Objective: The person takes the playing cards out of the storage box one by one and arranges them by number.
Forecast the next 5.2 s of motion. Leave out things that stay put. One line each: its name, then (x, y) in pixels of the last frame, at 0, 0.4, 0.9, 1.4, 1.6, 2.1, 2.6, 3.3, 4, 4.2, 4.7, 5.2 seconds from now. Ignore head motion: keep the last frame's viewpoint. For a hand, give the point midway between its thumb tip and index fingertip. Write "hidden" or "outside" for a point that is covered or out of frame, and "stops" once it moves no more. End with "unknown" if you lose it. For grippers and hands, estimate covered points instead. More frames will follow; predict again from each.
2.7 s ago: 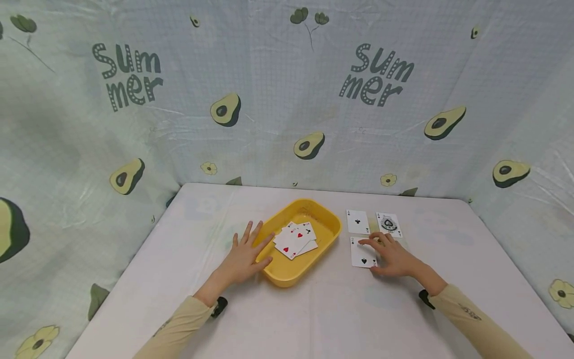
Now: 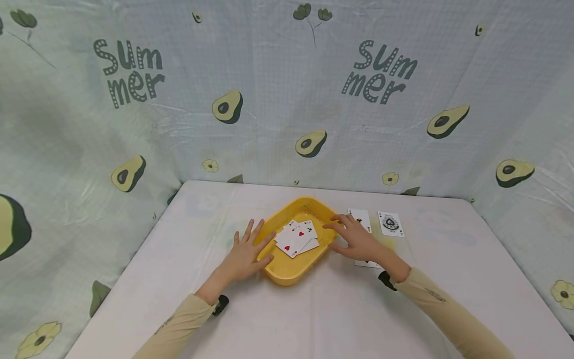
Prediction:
two of hearts playing card: (294, 240) (294, 240) (294, 240) (293, 239) (293, 241) (295, 241) (296, 239) (299, 234) (313, 225) (318, 228) (342, 236) (364, 247)
right hand: (322, 236) (305, 238) (294, 239) (285, 241) (284, 243) (282, 246) (283, 244) (291, 233) (306, 227) (312, 229) (333, 237) (356, 245)

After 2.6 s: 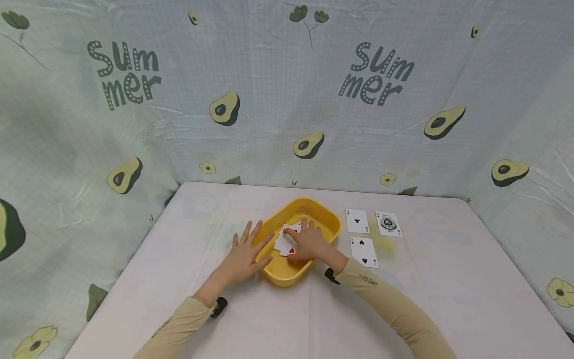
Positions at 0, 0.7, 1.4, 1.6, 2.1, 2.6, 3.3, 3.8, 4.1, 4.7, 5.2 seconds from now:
two of hearts playing card: (293, 240) (297, 235) (310, 227) (316, 230) (339, 238) (361, 248) (391, 250) (399, 251) stops
right hand: (281, 245) (289, 235) (304, 228) (309, 231) (331, 238) (353, 247) (384, 250) (390, 253) stops

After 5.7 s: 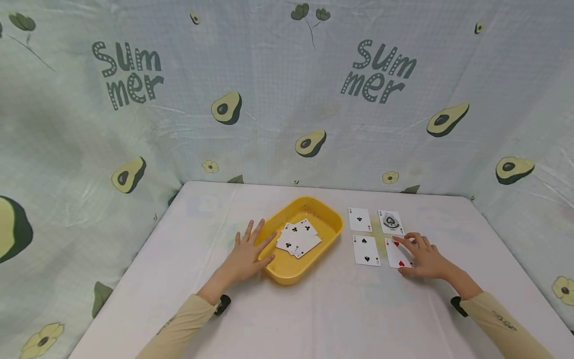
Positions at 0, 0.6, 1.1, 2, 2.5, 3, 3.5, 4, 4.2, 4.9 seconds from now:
right hand: (392, 254) (383, 244) (359, 234) (317, 229) (298, 231) (288, 236) (285, 239) (284, 239) (285, 239) (293, 233)

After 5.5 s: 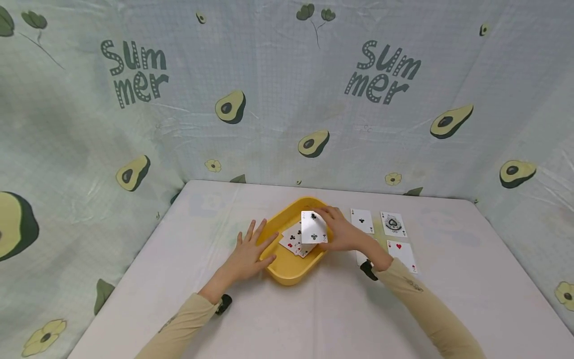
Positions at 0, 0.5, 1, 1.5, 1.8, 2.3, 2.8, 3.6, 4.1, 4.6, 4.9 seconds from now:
two of clubs playing card: (314, 227) (331, 226) (354, 233) (372, 242) (385, 245) (407, 251) (425, 256) (437, 259) stops
right hand: (312, 227) (329, 227) (352, 234) (371, 242) (385, 248) (406, 253) (422, 257) (435, 262) (438, 262) (435, 261) (428, 253)

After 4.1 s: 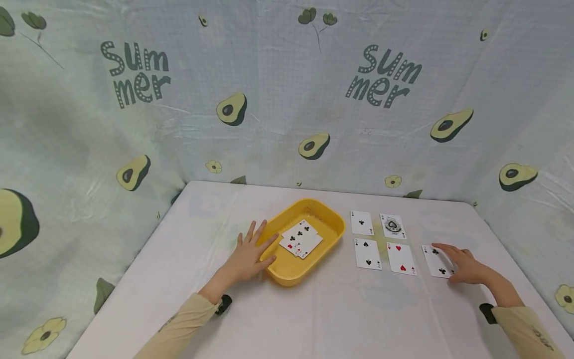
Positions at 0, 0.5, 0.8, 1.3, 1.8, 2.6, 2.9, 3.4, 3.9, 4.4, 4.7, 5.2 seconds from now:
right hand: (436, 263) (434, 262) (427, 255) (397, 245) (362, 242) (317, 235) (306, 233) (292, 234) stops

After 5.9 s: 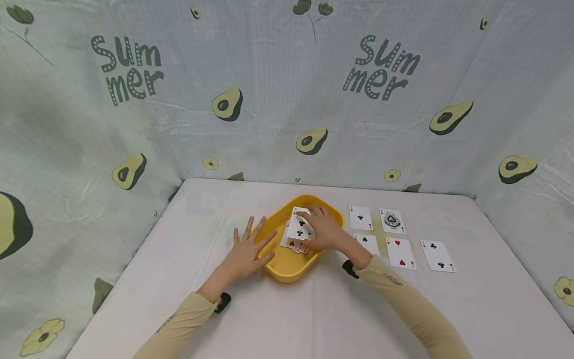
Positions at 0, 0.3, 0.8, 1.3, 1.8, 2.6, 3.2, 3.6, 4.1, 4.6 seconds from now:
three of clubs playing card: (300, 224) (306, 225) (323, 230) (340, 243) (354, 258) (370, 288) (374, 292) stops
right hand: (294, 229) (300, 231) (318, 235) (336, 249) (351, 263) (367, 291) (371, 296) (372, 298) (370, 295) (355, 280)

